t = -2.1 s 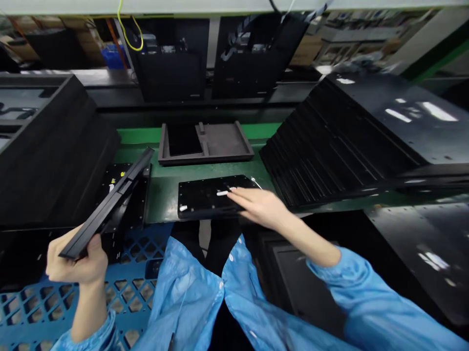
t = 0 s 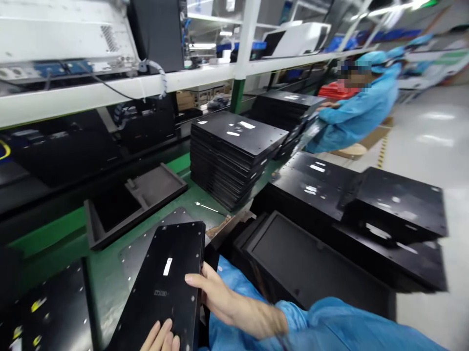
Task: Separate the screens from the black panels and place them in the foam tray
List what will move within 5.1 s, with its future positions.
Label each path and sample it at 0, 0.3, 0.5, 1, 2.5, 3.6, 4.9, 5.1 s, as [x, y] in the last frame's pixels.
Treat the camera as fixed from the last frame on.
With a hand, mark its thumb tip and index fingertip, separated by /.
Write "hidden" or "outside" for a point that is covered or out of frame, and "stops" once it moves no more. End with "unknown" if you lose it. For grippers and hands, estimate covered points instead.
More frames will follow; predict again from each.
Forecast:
black panel with white label: [163, 288] [170, 252] [167, 251] [169, 246] [171, 245] [171, 245] [162, 245] [152, 253]
metal pry tool: [208, 208] [208, 208] [208, 208] [208, 208] [204, 274] [211, 268] hidden hidden
right hand: [187, 277]/[182, 264] [187, 264]/[185, 265] [190, 281]/[193, 289] [225, 232]/[221, 235] [208, 278]/[203, 286] [208, 272]/[203, 274] [183, 268]/[173, 247] [178, 264]/[175, 261]

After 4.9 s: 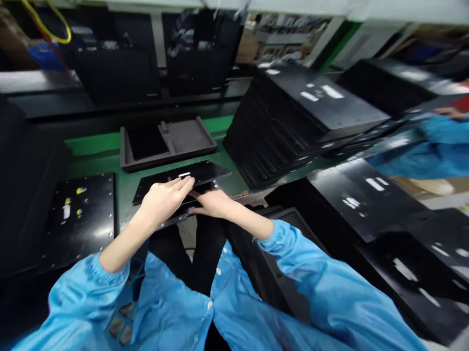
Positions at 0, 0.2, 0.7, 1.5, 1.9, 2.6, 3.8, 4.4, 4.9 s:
black panel with yellow stickers: [81, 216] [81, 216] [81, 216] [81, 216] [81, 216] [80, 213] [191, 212] [183, 191] [178, 190]
tablet screen with flex cable: hidden hidden [195, 224] [210, 151] [148, 136] [146, 142] stops
metal pry tool: hidden hidden [223, 243] [245, 138] [154, 115] [220, 217] [217, 234] [197, 215] [214, 224]
left hand: [180, 190]/[192, 182] [181, 187]/[190, 178] [179, 186]/[187, 175] [193, 217]/[195, 197] [192, 217]/[194, 197] [122, 236]/[104, 216] [156, 254]/[175, 242] [157, 232]/[165, 201] [203, 172]/[194, 162]
right hand: [190, 211]/[186, 192] [187, 207]/[185, 203] [214, 211]/[211, 208] [217, 146]/[219, 150] [148, 127]/[151, 128] [201, 222]/[197, 223] [187, 243]/[193, 230] [191, 216]/[195, 228] [218, 230]/[212, 230]

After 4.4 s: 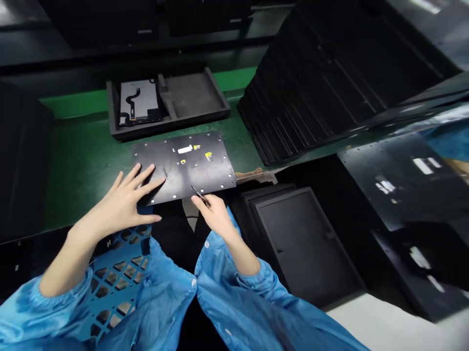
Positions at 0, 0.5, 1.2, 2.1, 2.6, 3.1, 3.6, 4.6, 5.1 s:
black panel with yellow stickers: [185, 167] [179, 165] [179, 165] [179, 164] [185, 152] [186, 150] [184, 160] [182, 165] [181, 158]
tablet screen with flex cable: hidden hidden hidden hidden hidden [192, 183] [239, 248] [277, 196] [187, 208]
metal pry tool: [200, 196] [220, 205] [225, 199] [226, 193] [242, 210] [268, 238] [314, 287] [339, 212] [236, 191]
left hand: [156, 212]/[163, 179] [209, 144]/[198, 131] [212, 149]/[202, 134] [190, 197]/[201, 171] [183, 161]/[193, 157] [177, 155]/[186, 153] [180, 181]/[199, 168] [182, 194]/[190, 182] [149, 197]/[177, 195]
right hand: [194, 197]/[198, 208] [224, 211]/[216, 209] [225, 202]/[218, 202] [233, 197]/[228, 194] [193, 195]/[186, 172] [192, 174]/[185, 170] [284, 245]/[265, 246] [286, 203]/[293, 209] [204, 197]/[207, 191]

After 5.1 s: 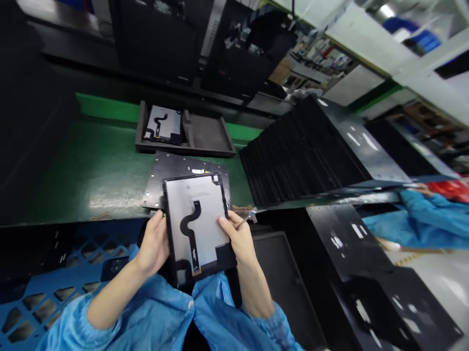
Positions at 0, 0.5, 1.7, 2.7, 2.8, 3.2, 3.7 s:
tablet screen with flex cable: [199, 226] [150, 213] [158, 211] [170, 220] [171, 221] [208, 229] [240, 182]
metal pry tool: [245, 220] [246, 226] [265, 236] [267, 240] [265, 238] [249, 233] [275, 189]
left hand: [172, 208]/[190, 212] [140, 211]/[140, 212] [149, 213]/[150, 213] unknown
right hand: [219, 219]/[215, 215] [248, 212]/[244, 217] [266, 230]/[257, 237] [260, 244]/[250, 252] [256, 241]/[249, 251] [246, 242]/[231, 229] [253, 187]/[249, 180]

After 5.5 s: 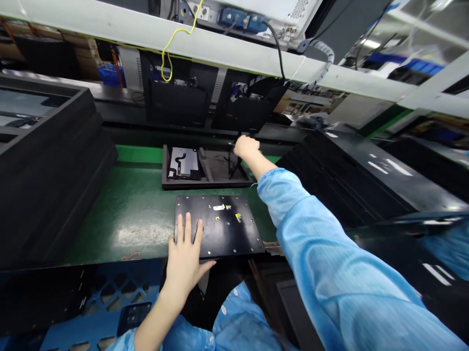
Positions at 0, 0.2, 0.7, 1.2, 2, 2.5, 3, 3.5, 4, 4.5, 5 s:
tablet screen with flex cable: [234, 159] [223, 163] [217, 162] [219, 161] [220, 160] [218, 161] [240, 152] [240, 154] [246, 146] [233, 139] [214, 126]
metal pry tool: hidden [213, 151] [211, 166] [215, 166] [233, 163] [226, 169] [240, 161] [256, 152] [273, 143] [238, 135] [207, 123]
right hand: [238, 146]/[243, 141] [218, 154]/[221, 149] [213, 169]/[217, 163] [214, 167]/[219, 165] [223, 169]/[235, 165] [217, 180]/[230, 162] [249, 151]/[249, 160] [250, 153]/[248, 158] [259, 144]/[258, 147] [238, 134]/[237, 133] [212, 115]/[210, 119]

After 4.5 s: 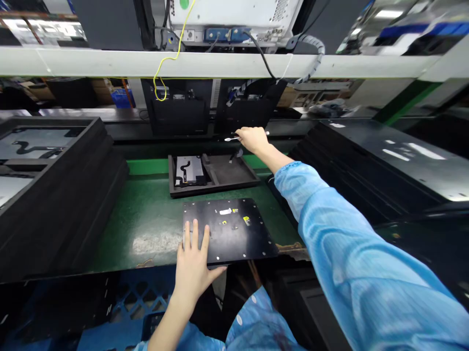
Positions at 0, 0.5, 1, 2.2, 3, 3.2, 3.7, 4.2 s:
tablet screen with flex cable: [234, 142] [215, 133] [210, 144] [232, 163] [232, 160] [232, 169] [227, 175] [228, 173]
metal pry tool: [238, 138] [207, 130] [216, 144] [233, 177] [222, 175] [220, 183] [228, 185] [250, 181]
right hand: [238, 137]/[237, 136] [210, 123]/[209, 127] [221, 138]/[218, 139] [239, 170]/[232, 167] [230, 168]/[223, 160] [228, 177]/[222, 172] [228, 184]/[227, 183] [248, 184]/[251, 182]

